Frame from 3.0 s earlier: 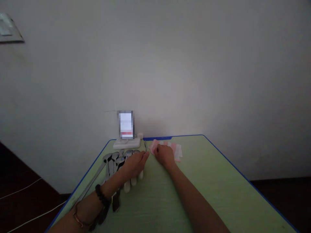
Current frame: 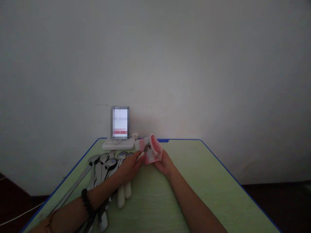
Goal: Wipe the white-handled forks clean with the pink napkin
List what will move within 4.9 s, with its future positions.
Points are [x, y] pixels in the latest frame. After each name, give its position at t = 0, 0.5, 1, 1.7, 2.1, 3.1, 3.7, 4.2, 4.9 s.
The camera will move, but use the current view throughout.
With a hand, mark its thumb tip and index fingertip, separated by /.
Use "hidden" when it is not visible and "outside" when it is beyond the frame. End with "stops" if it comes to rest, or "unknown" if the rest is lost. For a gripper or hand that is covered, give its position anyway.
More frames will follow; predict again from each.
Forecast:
white-handled fork: [144, 152] [150, 154] [152, 153] [148, 157] [147, 158] [149, 151] [150, 152] [145, 159] [152, 152]
pink and white striped napkin: [151, 148] [155, 144] [159, 146] [153, 145] [153, 145] [157, 145] [161, 147] [151, 147] [157, 143]
left hand: [145, 155]/[145, 160] [147, 159]/[146, 166] [148, 160]/[144, 170] [148, 161]/[146, 168] [148, 162]/[148, 164] [147, 159]/[146, 164] [147, 159]/[146, 162] [148, 161]/[148, 162] [148, 162]/[147, 164]
right hand: [153, 143]/[149, 143] [158, 140]/[155, 142] [167, 139]/[158, 139] [151, 146]/[152, 143] [153, 144]/[152, 143] [163, 142]/[158, 140] [170, 138]/[157, 138] [151, 149]/[152, 144] [161, 140]/[156, 141]

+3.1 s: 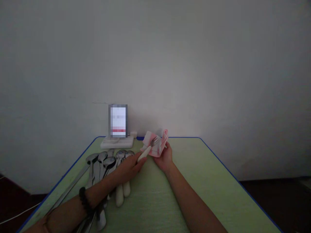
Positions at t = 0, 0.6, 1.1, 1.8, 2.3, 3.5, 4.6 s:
white-handled fork: [148, 150] [149, 150] [143, 157] [150, 150] [151, 151] [143, 153] [148, 149]
pink and white striped napkin: [155, 143] [159, 145] [149, 145] [155, 141] [155, 141] [150, 142] [155, 140]
right hand: [162, 140]/[156, 138] [168, 136]/[155, 136] [150, 147]/[150, 142] [160, 138]/[154, 139] [160, 138]/[153, 138] [155, 139]/[151, 137] [163, 138]/[157, 135]

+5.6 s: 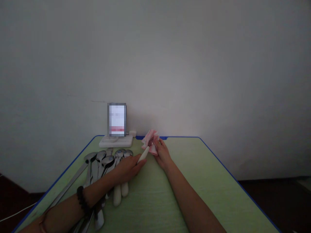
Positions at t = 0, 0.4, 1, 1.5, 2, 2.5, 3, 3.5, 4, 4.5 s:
left hand: [145, 159]/[142, 167] [145, 159]/[142, 167] [146, 164]/[143, 164] [143, 162]/[149, 160] [142, 167]/[152, 158] [147, 166]/[151, 153] [146, 165]/[151, 155] [146, 166]/[151, 156] stops

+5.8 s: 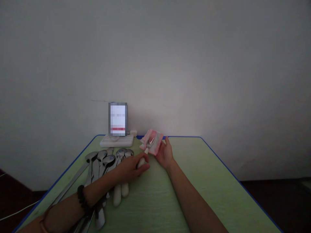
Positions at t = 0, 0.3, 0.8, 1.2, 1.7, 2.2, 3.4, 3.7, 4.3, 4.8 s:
left hand: [148, 165]/[147, 163] [147, 163]/[146, 163] [147, 163]/[147, 165] [145, 157]/[145, 162] [145, 160]/[145, 165] [145, 160]/[146, 164] [145, 165]/[147, 162] [145, 166]/[147, 162] [144, 166]/[147, 160] [144, 162]/[147, 149]
right hand: [163, 135]/[153, 135] [155, 139]/[153, 138] [149, 142]/[150, 139] [159, 134]/[151, 135] [158, 136]/[149, 136] [158, 135]/[149, 137] [160, 135]/[149, 136] stops

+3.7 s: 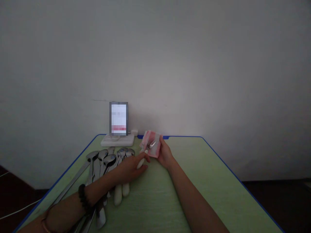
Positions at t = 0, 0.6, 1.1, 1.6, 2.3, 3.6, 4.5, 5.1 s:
left hand: [146, 166]/[148, 162] [145, 165]/[148, 159] [145, 162]/[147, 149] [145, 157]/[147, 148] [146, 156]/[147, 147] [146, 157]/[147, 146] [146, 160]/[149, 149] [146, 166]/[152, 159]
right hand: [159, 135]/[149, 137] [163, 135]/[153, 133] [162, 135]/[153, 135] [161, 136]/[153, 135] [157, 137]/[150, 137] [155, 138]/[153, 139] [160, 136]/[158, 138] [156, 137]/[155, 139]

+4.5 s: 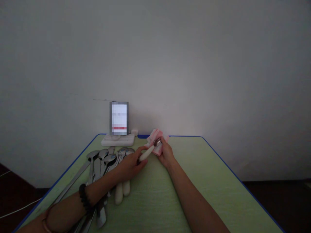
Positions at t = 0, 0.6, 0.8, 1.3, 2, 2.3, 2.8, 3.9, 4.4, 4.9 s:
white-handled fork: [151, 150] [151, 152] [151, 151] [150, 152] [150, 152] [149, 148] [147, 153] [140, 156] [145, 150] [155, 148]
pink and white striped napkin: [156, 141] [154, 141] [154, 141] [153, 141] [153, 142] [151, 141] [146, 145] [141, 150] [146, 142] [160, 140]
left hand: [146, 160]/[149, 148] [147, 166]/[153, 158] [147, 167]/[153, 159] [147, 167]/[153, 161] [147, 166]/[153, 161] [147, 163]/[152, 156] [145, 168]/[147, 165] unknown
right hand: [160, 136]/[159, 138] [157, 136]/[156, 139] [157, 137]/[156, 139] [156, 136]/[154, 140] [155, 138]/[154, 140] [151, 141]/[151, 139] [149, 145]/[147, 145] [143, 151]/[141, 151] [145, 144]/[144, 143] [164, 136]/[162, 137]

